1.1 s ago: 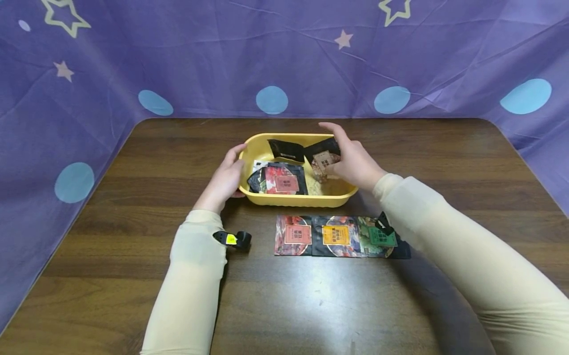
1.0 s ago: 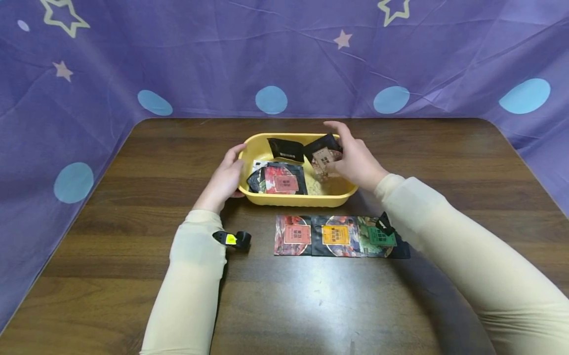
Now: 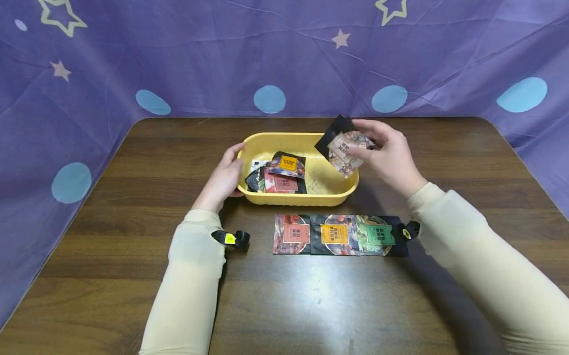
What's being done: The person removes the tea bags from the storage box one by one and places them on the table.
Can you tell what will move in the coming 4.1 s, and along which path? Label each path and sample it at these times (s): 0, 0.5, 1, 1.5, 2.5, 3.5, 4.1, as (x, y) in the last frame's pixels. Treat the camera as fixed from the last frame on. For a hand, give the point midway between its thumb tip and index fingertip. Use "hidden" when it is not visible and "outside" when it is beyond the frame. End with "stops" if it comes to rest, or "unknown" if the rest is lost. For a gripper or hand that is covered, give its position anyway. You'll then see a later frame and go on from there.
black tea bag with beige label: (343, 147) (358, 160) (373, 181) (390, 202) (424, 230) (424, 235) (423, 236)
right hand: (343, 136) (357, 148) (374, 166) (389, 188) (420, 215) (417, 221) (413, 223)

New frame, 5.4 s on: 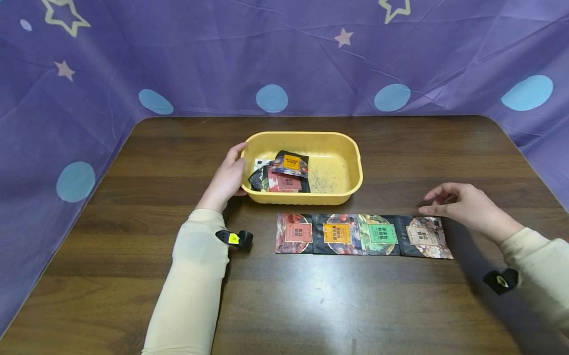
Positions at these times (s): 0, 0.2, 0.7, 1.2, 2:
right hand: (414, 205) (405, 197) (380, 178) (354, 163) (314, 155)

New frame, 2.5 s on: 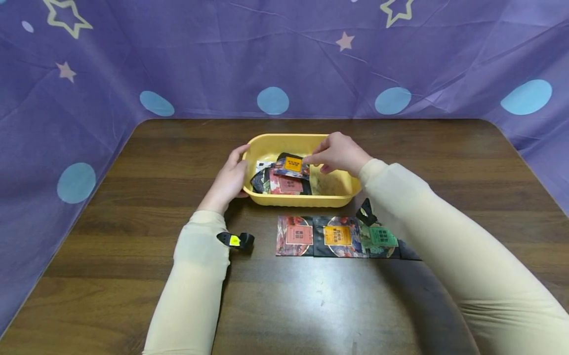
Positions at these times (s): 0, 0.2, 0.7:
right hand: (302, 162) (300, 169) (296, 172)

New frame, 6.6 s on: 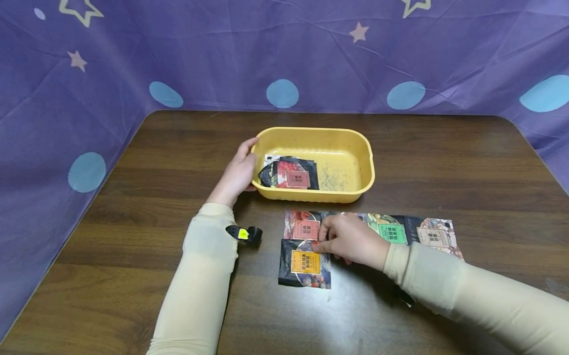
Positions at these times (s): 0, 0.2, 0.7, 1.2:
right hand: (311, 249) (310, 249) (309, 244) (302, 214)

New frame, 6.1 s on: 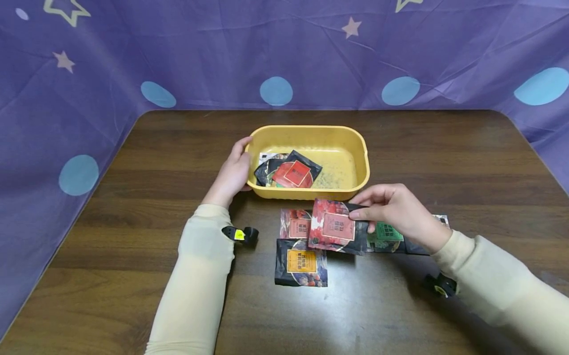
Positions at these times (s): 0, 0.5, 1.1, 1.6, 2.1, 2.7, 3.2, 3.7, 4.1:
black tea bag with pink label: (338, 227) (347, 254) (345, 262) stops
right hand: (345, 212) (350, 236) (347, 245) (345, 246) (344, 246) (346, 243) (337, 201) (317, 169) (305, 167)

